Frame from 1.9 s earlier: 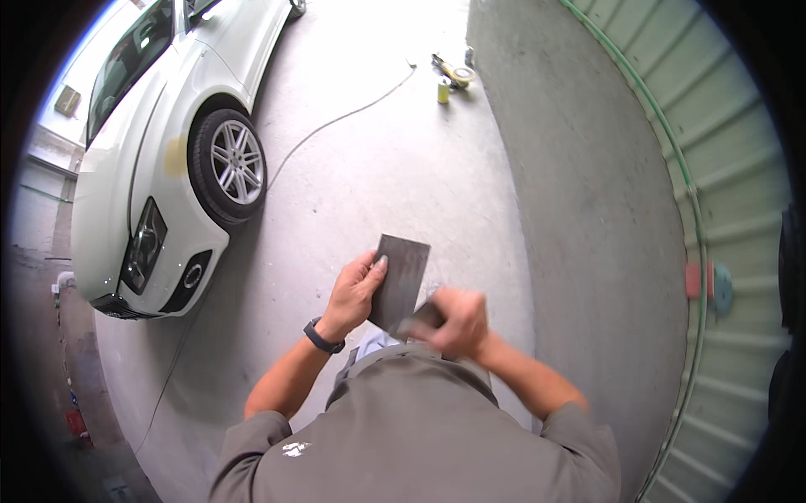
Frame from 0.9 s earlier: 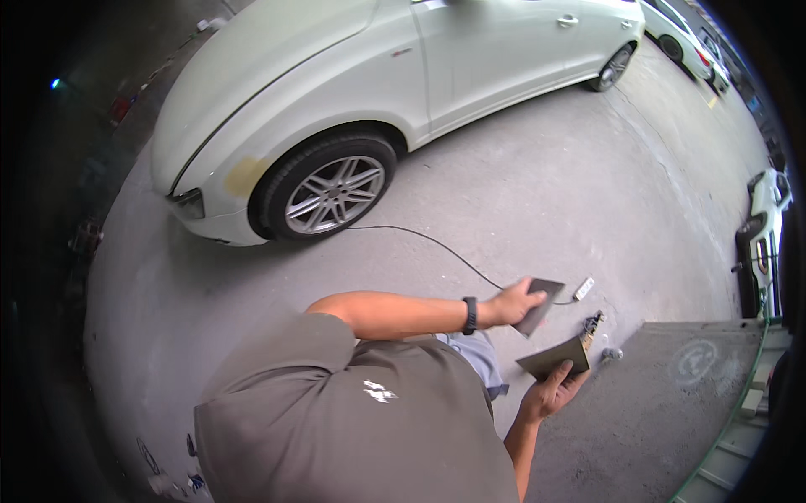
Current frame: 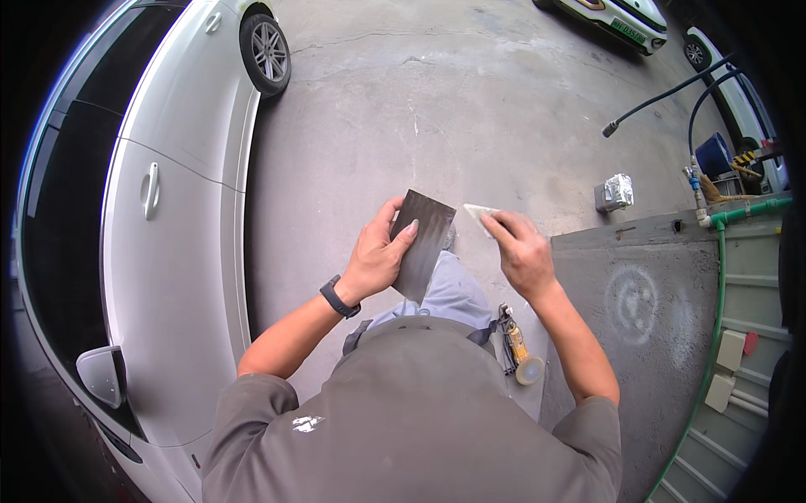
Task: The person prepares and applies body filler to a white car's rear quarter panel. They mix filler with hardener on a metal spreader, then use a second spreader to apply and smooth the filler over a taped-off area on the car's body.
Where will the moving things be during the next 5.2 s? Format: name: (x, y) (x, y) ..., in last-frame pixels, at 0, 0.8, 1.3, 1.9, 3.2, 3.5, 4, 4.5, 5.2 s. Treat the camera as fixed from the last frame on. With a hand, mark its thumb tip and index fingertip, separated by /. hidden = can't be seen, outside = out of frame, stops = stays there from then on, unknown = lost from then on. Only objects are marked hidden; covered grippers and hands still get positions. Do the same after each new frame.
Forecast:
dark rectangular metal spreader: (422, 243) (411, 6) outside outside outside outside outside outside outside
pale spreader with black grip: (482, 219) outside outside outside outside outside outside outside outside
left hand: (411, 224)/(411, 206) (418, 0)/(415, 7) outside outside outside outside outside outside (250, 11)/(253, 9)
right hand: (488, 257)/(471, 234) outside outside outside outside outside outside outside outside

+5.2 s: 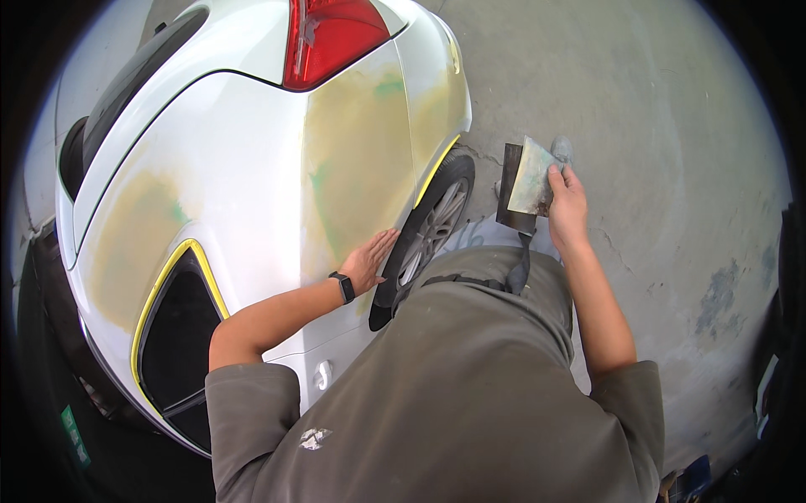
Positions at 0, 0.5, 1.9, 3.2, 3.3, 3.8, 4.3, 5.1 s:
dark rectangular metal spreader: (511, 189) (529, 178) (528, 162) (525, 131) (516, 131) (542, 136) (527, 158) (522, 182)
pale spreader with black grip: (534, 179) (547, 164) (540, 139) (521, 109) (511, 108) (540, 113) (525, 137) (534, 163)
left hand: (385, 280)/(396, 238) (368, 174)/(357, 116) (155, 306)/(132, 334) (217, 311)/(207, 352) (249, 288)/(227, 331) (181, 379)/(191, 396) (296, 235)/(243, 265) (474, 243)/(445, 217)
right hand: (553, 164)/(544, 160) (565, 151)/(552, 148) (548, 120)/(541, 118) (518, 87)/(513, 90) (506, 87)/(501, 91) (538, 92)/(532, 94) (524, 111)/(521, 118) (540, 147)/(533, 152)

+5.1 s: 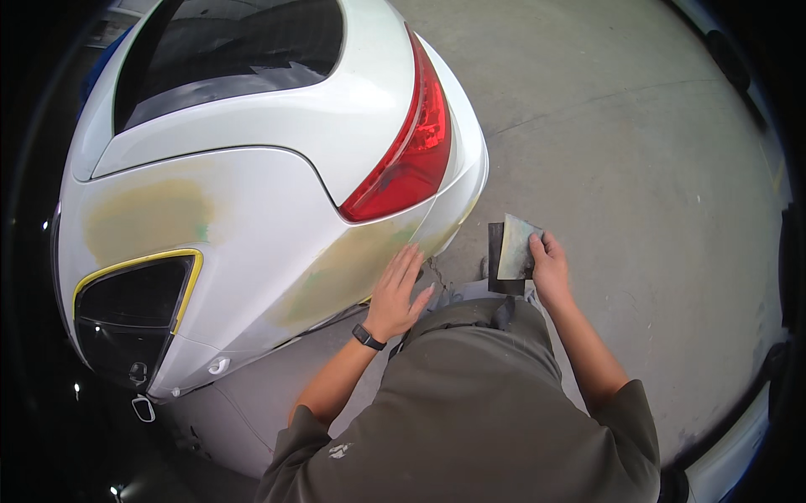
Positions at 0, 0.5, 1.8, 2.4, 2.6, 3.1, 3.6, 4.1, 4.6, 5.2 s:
dark rectangular metal spreader: (497, 259) (491, 348) (323, 493) (270, 488) (245, 484) (220, 477) (203, 466) (188, 461) (177, 456) (171, 437)
pale spreader with black grip: (518, 249) (532, 350) outside (250, 483) (244, 489) (206, 462) (197, 466) (183, 461) (179, 454) (171, 437)
left hand: (429, 288)/(417, 250) (473, 330)/(486, 324) (315, 496)/(306, 484) (265, 490)/(268, 485) (246, 488)/(246, 485) (219, 479)/(220, 478) (202, 465)/(202, 464) (187, 461)/(189, 461) (176, 457)/(176, 455) (152, 463)/(149, 463)
right hand: (531, 238)/(522, 240) (538, 329)/(530, 320) outside (252, 485)/(252, 484) (241, 484)/(242, 491) (206, 460)/(206, 463) (195, 465)/(193, 464) (182, 459)/(179, 459) (177, 454)/(179, 454) (170, 437)/(171, 435)

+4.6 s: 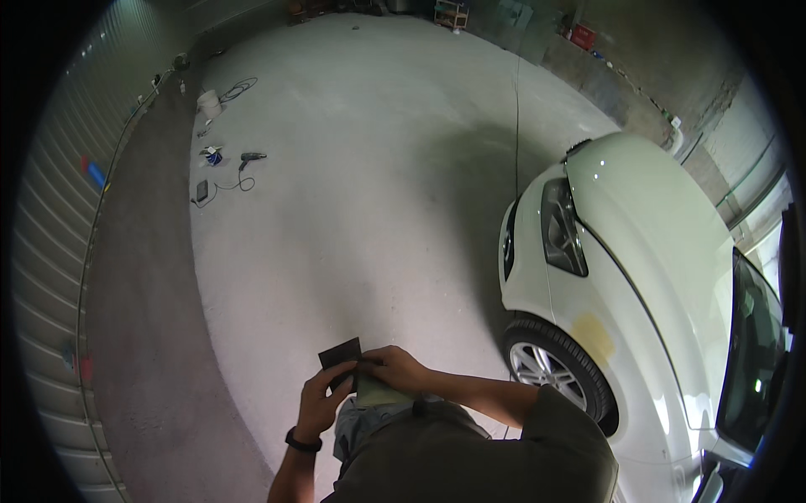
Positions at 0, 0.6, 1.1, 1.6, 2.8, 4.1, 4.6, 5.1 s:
dark rectangular metal spreader: (340, 361) (335, 192) (306, 107) (291, 77) (206, 97) (214, 168) (198, 164) (201, 167)
pale spreader with black grip: (377, 389) (348, 206) (314, 108) (298, 74) (220, 82) (204, 155) (216, 144) (213, 154)
left hand: (350, 381)/(351, 361) (197, 71)/(194, 50) (228, 37)/(224, 26) (226, 23)/(223, 15) (207, 96)/(208, 98) (215, 166)/(215, 168) (203, 163)/(198, 165) (211, 156)/(204, 166)
right hand: (359, 367)/(357, 365) (342, 191)/(347, 200) (310, 105)/(315, 110) (294, 73)/(299, 76) (213, 88)/(217, 89) (205, 160)/(204, 163) (215, 152)/(215, 153) (206, 158)/(203, 163)

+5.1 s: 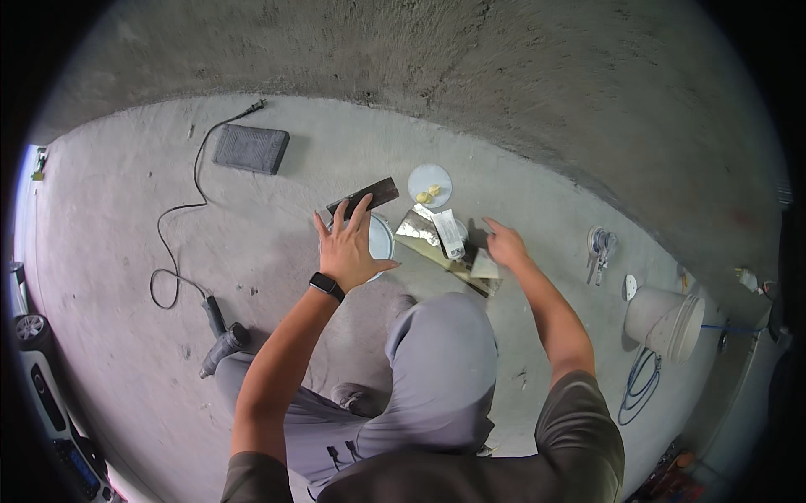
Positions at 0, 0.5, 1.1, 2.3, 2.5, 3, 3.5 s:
dark rectangular metal spreader: (364, 199) (361, 202) (361, 203) (360, 210) (373, 213) stops
pale spreader with black grip: (485, 264) (455, 236) (480, 253) (463, 254) (448, 233) (441, 229) (414, 245)
left hand: (390, 265)/(364, 214) (389, 266)/(364, 219) (384, 273)/(362, 217) (377, 275)/(361, 222) (380, 279)/(370, 229) (382, 280)/(365, 234) (383, 281)/(369, 238)
right hand: (490, 236)/(484, 217) (458, 214)/(450, 183) (479, 227)/(476, 225) (465, 258)/(457, 244) (451, 244)/(450, 218) (443, 237)/(449, 222) (404, 244)/(413, 237)

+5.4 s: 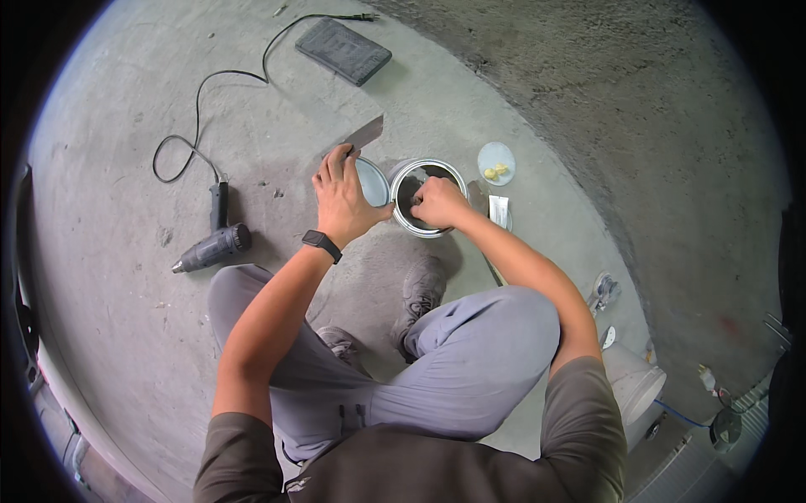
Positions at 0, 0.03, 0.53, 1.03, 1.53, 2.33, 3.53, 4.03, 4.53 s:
dark rectangular metal spreader: (359, 137) (359, 137) (359, 126) (446, 147) (448, 153) (484, 187) (420, 125) (455, 184) (424, 174)
pale spreader with black grip: (421, 184) (420, 182) (449, 195) (530, 233) (543, 258) (509, 187) (478, 210) (458, 116) (423, 109)
white hardener tube: (500, 211) (500, 211) (500, 211) (500, 211) (500, 211) (500, 211) (500, 211) (500, 211) (506, 231)
round pale can lid: (365, 185) (365, 185) (365, 178) (433, 194) (439, 198) (453, 201) stops
left hand: (387, 203)/(356, 153) (386, 203)/(355, 152) (388, 197)/(356, 144) (443, 221)/(444, 161) (443, 229)/(448, 165) (471, 197)/(474, 179) (412, 165)/(404, 161) (427, 202)/(442, 192) (398, 194)/(414, 189)
right hand: (418, 205)/(425, 203) (415, 207)/(421, 204) (459, 193)/(462, 194) (544, 246)/(546, 239) (550, 270)/(556, 268) (506, 214)/(507, 180) (485, 233)/(475, 226) (503, 174)/(490, 169) (511, 230)/(509, 222)

